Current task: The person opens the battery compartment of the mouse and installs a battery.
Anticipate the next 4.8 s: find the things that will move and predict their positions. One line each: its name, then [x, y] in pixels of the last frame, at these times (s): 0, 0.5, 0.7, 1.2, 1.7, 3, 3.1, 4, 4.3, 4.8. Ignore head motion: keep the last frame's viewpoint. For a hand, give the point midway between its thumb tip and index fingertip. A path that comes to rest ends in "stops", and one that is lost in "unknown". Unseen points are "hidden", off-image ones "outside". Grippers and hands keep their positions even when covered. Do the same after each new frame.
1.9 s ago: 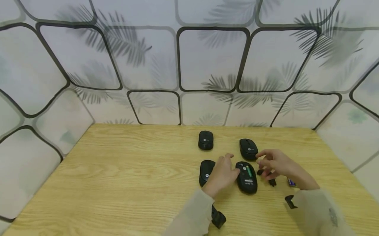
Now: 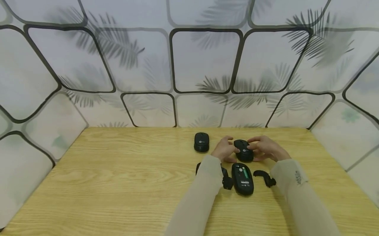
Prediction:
black wireless mouse: [243, 150] [243, 150] [242, 148] [239, 144] [234, 146] [221, 158] [221, 158] [216, 168] [214, 173] [213, 175]
left hand: [236, 144] [237, 145] [237, 143] [234, 138] [228, 139] [216, 149] [216, 150] [211, 160] [209, 164] [208, 167]
right hand: [247, 145] [246, 144] [246, 142] [244, 137] [238, 140] [225, 149] [224, 149] [221, 158] [219, 162] [217, 163]

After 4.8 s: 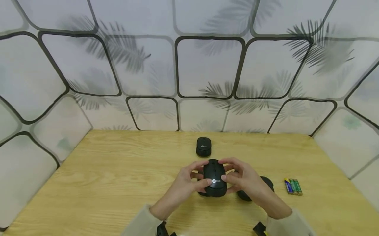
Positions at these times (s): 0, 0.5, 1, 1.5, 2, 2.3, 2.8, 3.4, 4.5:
black wireless mouse: [215, 178] [215, 177] [214, 177] [215, 176] [215, 174] [216, 168] [215, 177] [216, 182] [216, 182]

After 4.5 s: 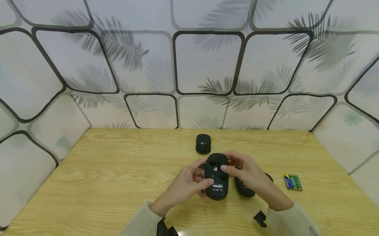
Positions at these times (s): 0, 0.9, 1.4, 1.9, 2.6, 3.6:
black curved battery cover: [219, 161] [234, 147] [239, 144] [244, 140] [250, 140] [251, 143]
right hand: [219, 161] [234, 146] [238, 142] [245, 138] [251, 135] [256, 138]

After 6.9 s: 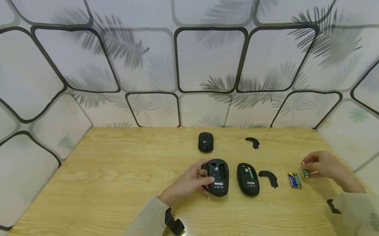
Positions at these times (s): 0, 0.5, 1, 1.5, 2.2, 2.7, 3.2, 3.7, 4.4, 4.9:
green AA battery: [305, 170] [290, 158] [275, 158] [255, 157] [233, 161] [225, 166] [222, 168] [221, 168] [222, 170] [223, 171]
right hand: [301, 163] [288, 154] [273, 151] [254, 151] [234, 155] [226, 158] [224, 156] [217, 161] [217, 164] [218, 165]

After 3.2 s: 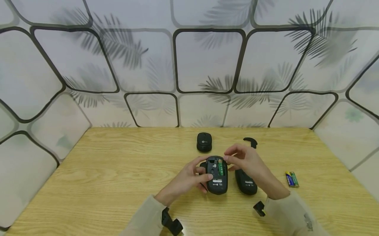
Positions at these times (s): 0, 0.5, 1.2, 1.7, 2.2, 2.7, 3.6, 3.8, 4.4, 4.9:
black wireless mouse: [217, 175] [216, 173] [217, 175] [219, 175] [218, 175] [221, 172] [236, 147] [238, 144] [242, 140] [243, 144]
green AA battery: [220, 167] [220, 168] [220, 170] [222, 171] [220, 171] [224, 168] [238, 143] [240, 139] [243, 136] [244, 140]
left hand: [212, 165] [211, 164] [213, 165] [215, 167] [213, 166] [216, 163] [227, 145] [229, 141] [234, 137] [236, 141]
right hand: [223, 156] [216, 161] [215, 164] [216, 164] [215, 164] [219, 162] [236, 139] [238, 137] [243, 137] [245, 141]

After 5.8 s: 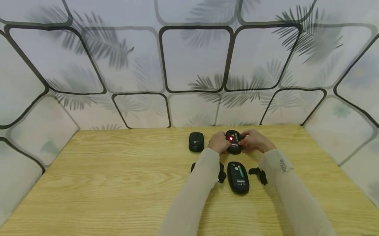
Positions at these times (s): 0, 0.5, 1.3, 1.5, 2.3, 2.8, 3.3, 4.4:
left hand: [227, 140] [225, 132] [201, 128] [197, 127] [188, 133] [192, 134] [191, 129] [190, 133]
right hand: [238, 141] [239, 133] [221, 129] [215, 128] [203, 134] stops

